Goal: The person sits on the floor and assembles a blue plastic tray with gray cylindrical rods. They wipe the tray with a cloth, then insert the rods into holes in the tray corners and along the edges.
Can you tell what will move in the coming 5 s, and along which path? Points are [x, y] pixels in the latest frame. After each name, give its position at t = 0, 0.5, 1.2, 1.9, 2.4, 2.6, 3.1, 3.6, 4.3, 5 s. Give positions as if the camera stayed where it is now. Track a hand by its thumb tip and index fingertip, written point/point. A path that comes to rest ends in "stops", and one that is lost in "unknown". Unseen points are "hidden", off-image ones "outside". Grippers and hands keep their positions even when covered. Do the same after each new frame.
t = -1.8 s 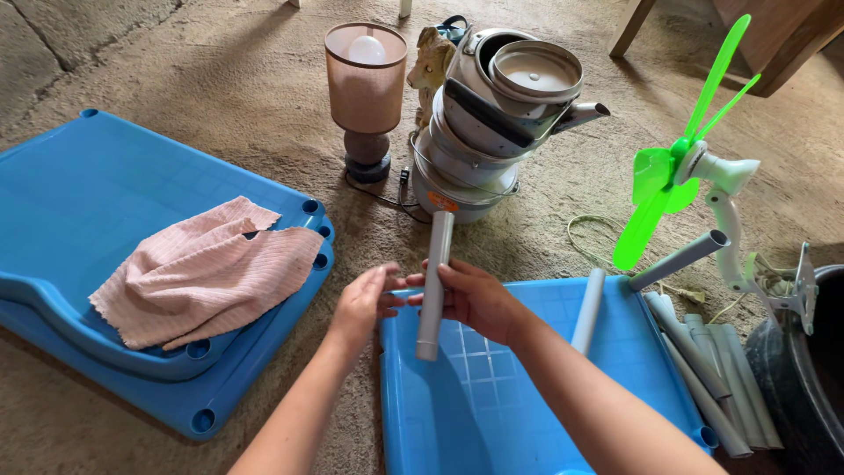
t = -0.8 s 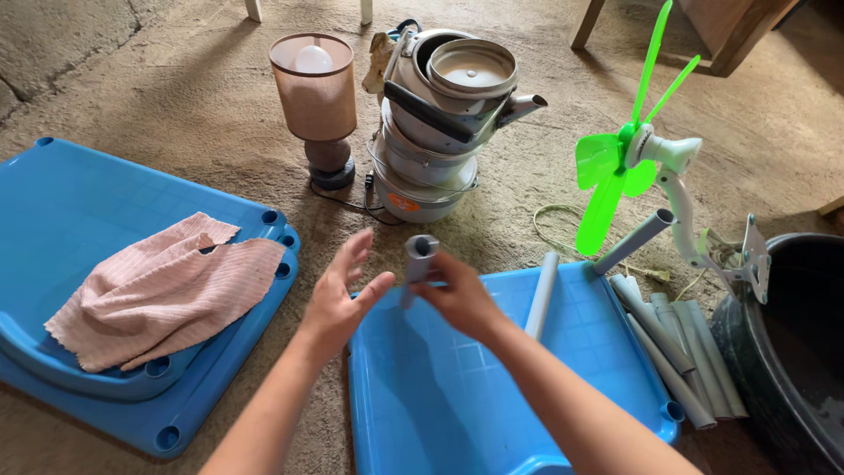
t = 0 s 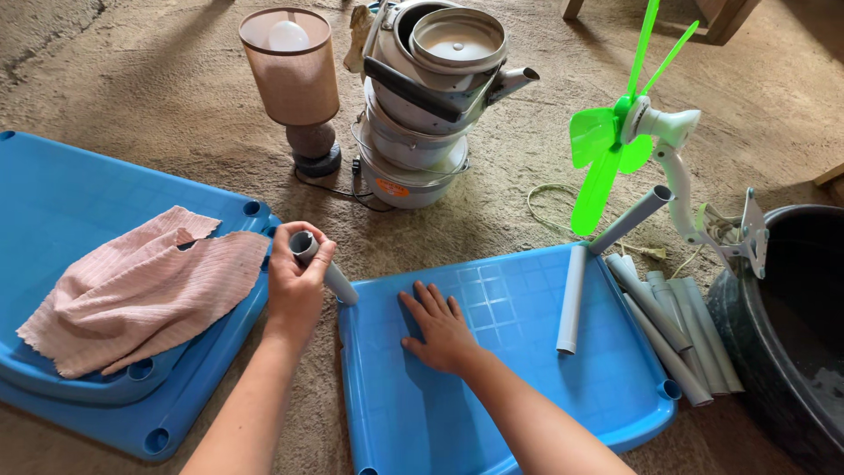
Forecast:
gray plastic rod: [327, 272] [331, 272] [342, 264] [332, 264] [333, 277] [337, 271] [331, 267] [332, 264] [339, 253] [333, 258]
left hand: [332, 242]/[318, 237] [348, 234]/[332, 248] [348, 227]/[328, 223] [353, 247]/[328, 213] [355, 298]/[319, 276] [353, 262]/[315, 236] [360, 248]/[344, 256] [353, 220]/[346, 242] [360, 207]/[347, 215] [365, 233]/[347, 243]

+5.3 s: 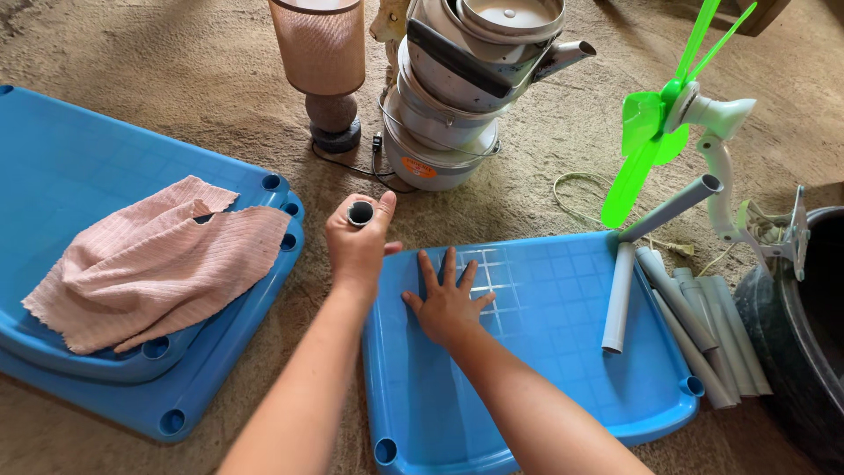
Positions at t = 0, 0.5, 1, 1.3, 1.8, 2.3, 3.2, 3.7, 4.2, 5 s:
gray plastic rod: [365, 241] [363, 237] [360, 193] [369, 189] [354, 188] stops
blue plastic tray: [521, 347] [521, 347] [503, 318] stops
left hand: [394, 199]/[386, 222] [393, 196]/[381, 218] [378, 146]/[365, 159] [394, 143]/[383, 167] [380, 155]/[356, 156] [384, 168]/[372, 174] [379, 164]/[367, 176] [372, 137]/[363, 161] [387, 171]/[375, 180] [378, 140]/[374, 163]
right hand: [403, 294]/[423, 253] [408, 301]/[424, 257] [401, 353]/[407, 284] [398, 350]/[407, 282] [389, 275]/[408, 226] [380, 273]/[407, 223] unknown

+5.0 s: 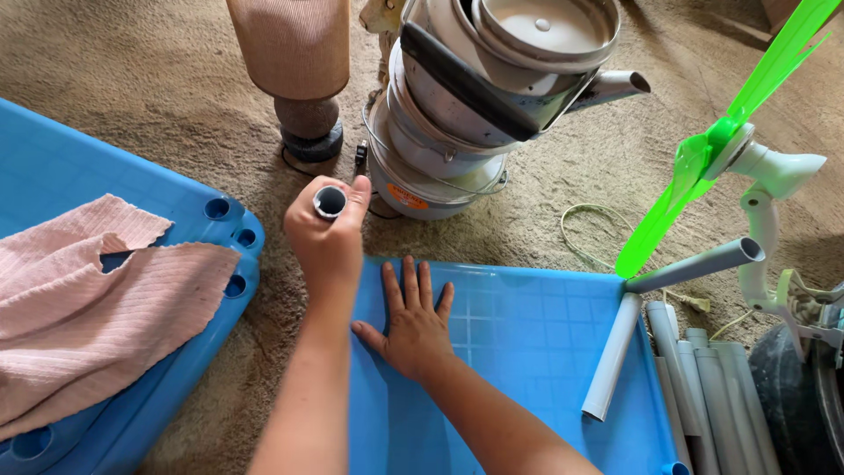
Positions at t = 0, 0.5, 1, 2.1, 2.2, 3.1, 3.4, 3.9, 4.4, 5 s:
gray plastic rod: [332, 235] [332, 231] [334, 239] [340, 234] [336, 236] [317, 254] [340, 239] [366, 232] [323, 248] [352, 232]
left hand: [363, 179]/[356, 207] [370, 206]/[356, 208] [361, 175]/[354, 212] [365, 178]/[354, 213] [371, 196]/[356, 218] [360, 323]/[322, 296] stops
right hand: [358, 328]/[392, 264] [352, 328]/[390, 266] [364, 328]/[393, 253] [358, 324]/[392, 249] [350, 322]/[393, 249] [340, 289]/[289, 257] [347, 242]/[345, 221] [371, 248]/[384, 230] [345, 250]/[313, 232] [390, 230]/[387, 224]

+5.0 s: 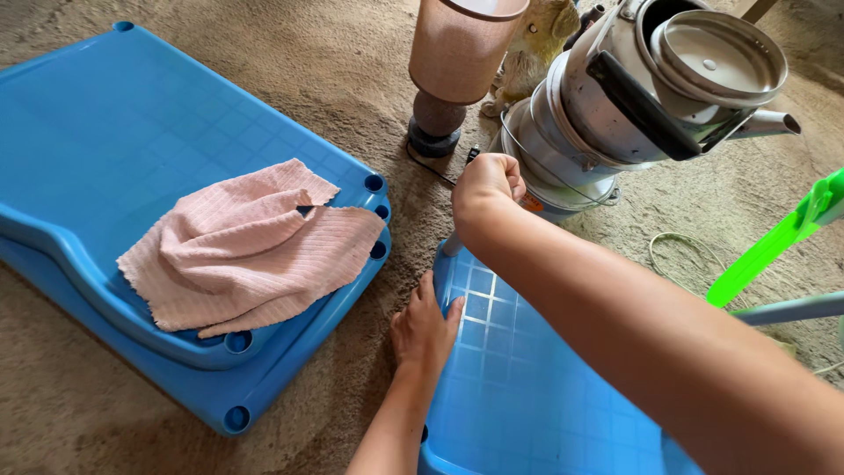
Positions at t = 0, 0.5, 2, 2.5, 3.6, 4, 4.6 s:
gray plastic rod: [475, 215] [478, 211] [482, 202] [478, 211] [467, 232] [453, 233] [477, 226]
left hand: [461, 299]/[426, 272] [488, 217]/[452, 175] [506, 151]/[490, 188] [500, 224]/[480, 225] [448, 270]/[436, 253] [450, 272]/[430, 249] [448, 271]/[419, 240]
right hand: [510, 217]/[509, 211] [501, 221]/[512, 200] [474, 277]/[503, 242] [474, 277]/[501, 241] [428, 207]/[443, 224] [430, 196]/[443, 215] [476, 220]/[483, 163]

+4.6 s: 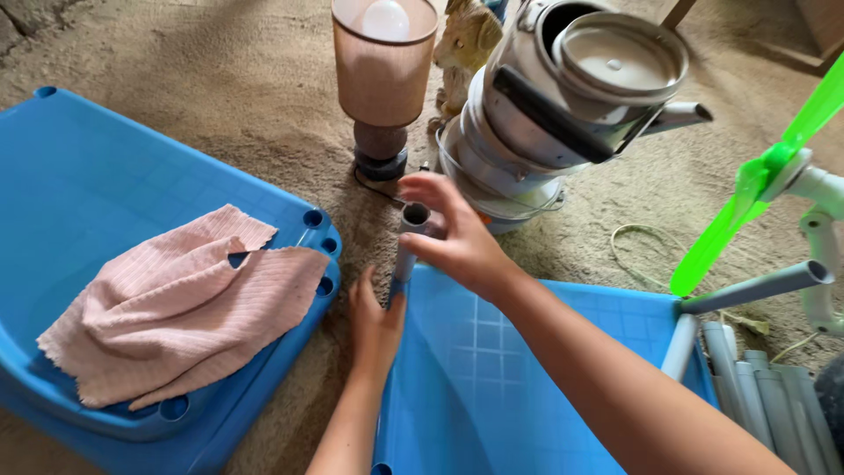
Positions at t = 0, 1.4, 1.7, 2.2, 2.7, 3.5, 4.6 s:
gray plastic rod: [407, 248] [415, 235] [413, 237] [415, 234] [410, 238] [416, 231] [411, 237]
left hand: [402, 290]/[371, 262] [460, 215]/[412, 183] [442, 189]/[427, 218] [448, 229]/[430, 225] [437, 187]/[427, 217] [441, 178]/[418, 185] [436, 252]/[421, 254]
right hand: [402, 243]/[407, 184] [433, 297]/[453, 255] stops

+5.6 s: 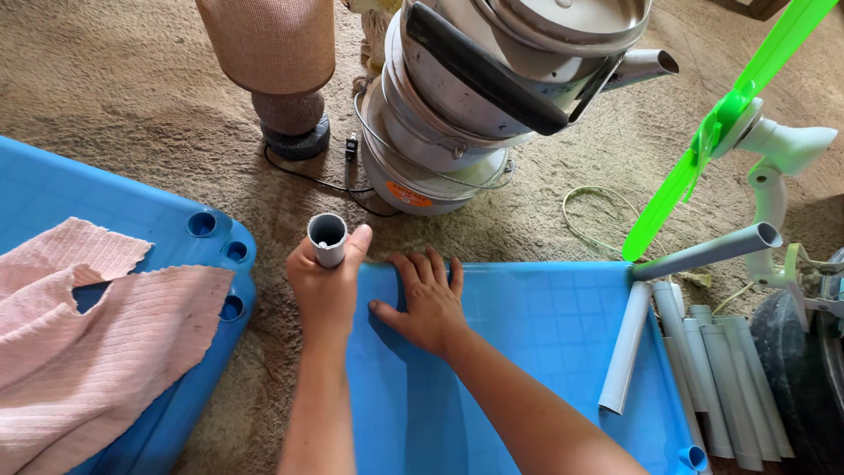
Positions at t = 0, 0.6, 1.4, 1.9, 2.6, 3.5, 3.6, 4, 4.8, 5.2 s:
gray plastic rod: [331, 260] [331, 246] [332, 252] [335, 245] [320, 250] [351, 264] stops
gray plastic rod: [625, 347] [625, 347] [625, 347] [625, 347] [625, 347] [623, 354] [629, 355] [801, 400] outside outside
blue plastic tray: [501, 387] [501, 387] [501, 387] [501, 387] [501, 387] [501, 387] [501, 387] [501, 387] [501, 387] [467, 372]
left hand: [364, 230]/[354, 256] [378, 241]/[362, 250] [371, 248]/[357, 262] [368, 230]/[357, 240] [356, 243]/[345, 256] [499, 429]/[491, 415] [532, 447]/[522, 425] [786, 418]/[771, 329] [692, 424]/[659, 391] outside
right hand: [374, 309]/[396, 255] [374, 311]/[396, 258] [375, 311]/[398, 257] [377, 307]/[397, 254] [405, 307]/[408, 252] [603, 351]/[619, 343] [609, 358]/[620, 340] [749, 410]/[711, 360] outside outside

